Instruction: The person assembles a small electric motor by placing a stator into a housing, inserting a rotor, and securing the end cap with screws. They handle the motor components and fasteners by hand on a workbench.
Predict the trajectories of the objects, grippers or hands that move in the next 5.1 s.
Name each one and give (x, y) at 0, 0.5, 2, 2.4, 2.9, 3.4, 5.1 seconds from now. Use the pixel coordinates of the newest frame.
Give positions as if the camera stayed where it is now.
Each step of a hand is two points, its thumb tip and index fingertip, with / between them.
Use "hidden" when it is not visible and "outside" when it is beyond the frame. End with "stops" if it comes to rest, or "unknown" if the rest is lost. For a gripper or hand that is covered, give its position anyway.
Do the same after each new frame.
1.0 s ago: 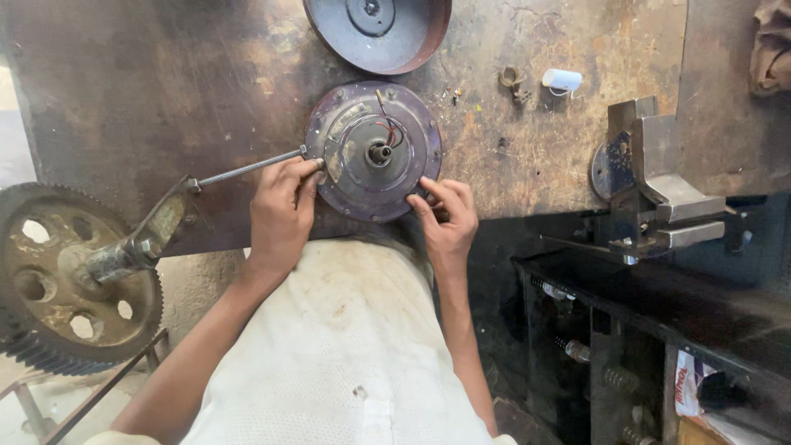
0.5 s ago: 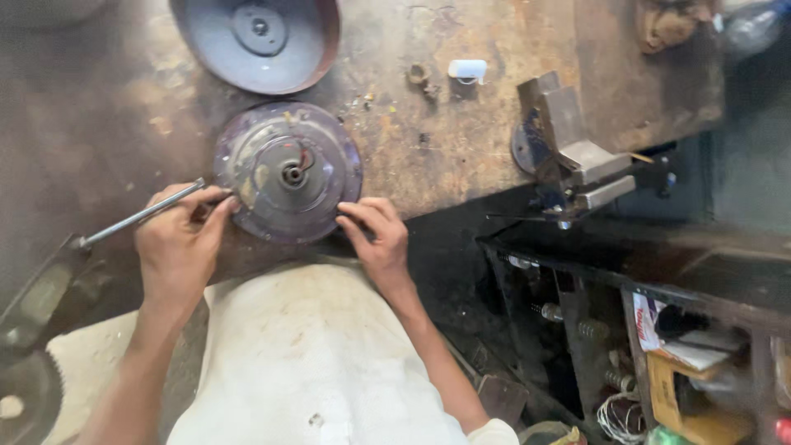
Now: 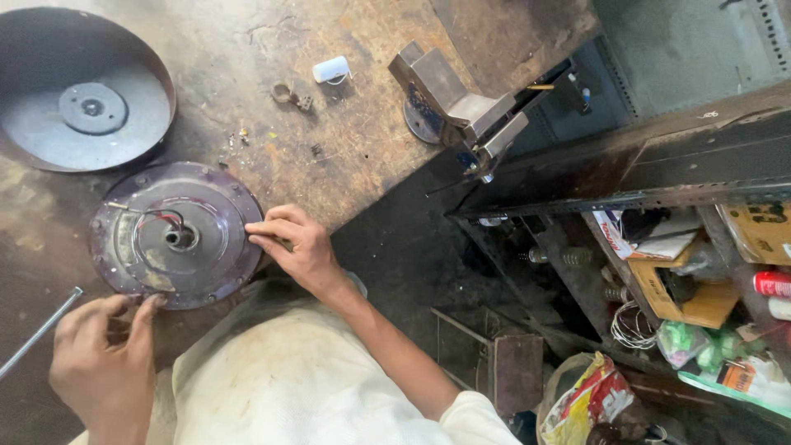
round purple motor with shaft and wires: (177, 235) (175, 228) (162, 232) (152, 233) (146, 240) (157, 252) hidden
left hand: (156, 304)/(136, 305) (143, 298)/(124, 286) (130, 303)/(108, 298) (118, 309)/(90, 297) (82, 244)/(53, 219) (75, 266)/(46, 255) unknown
right hand: (254, 238)/(254, 225) (254, 230)/(253, 217) (242, 231)/(246, 221) (237, 232)/(233, 220) (231, 235)/(224, 220) (200, 186)/(205, 180) (544, 159)/(530, 161)

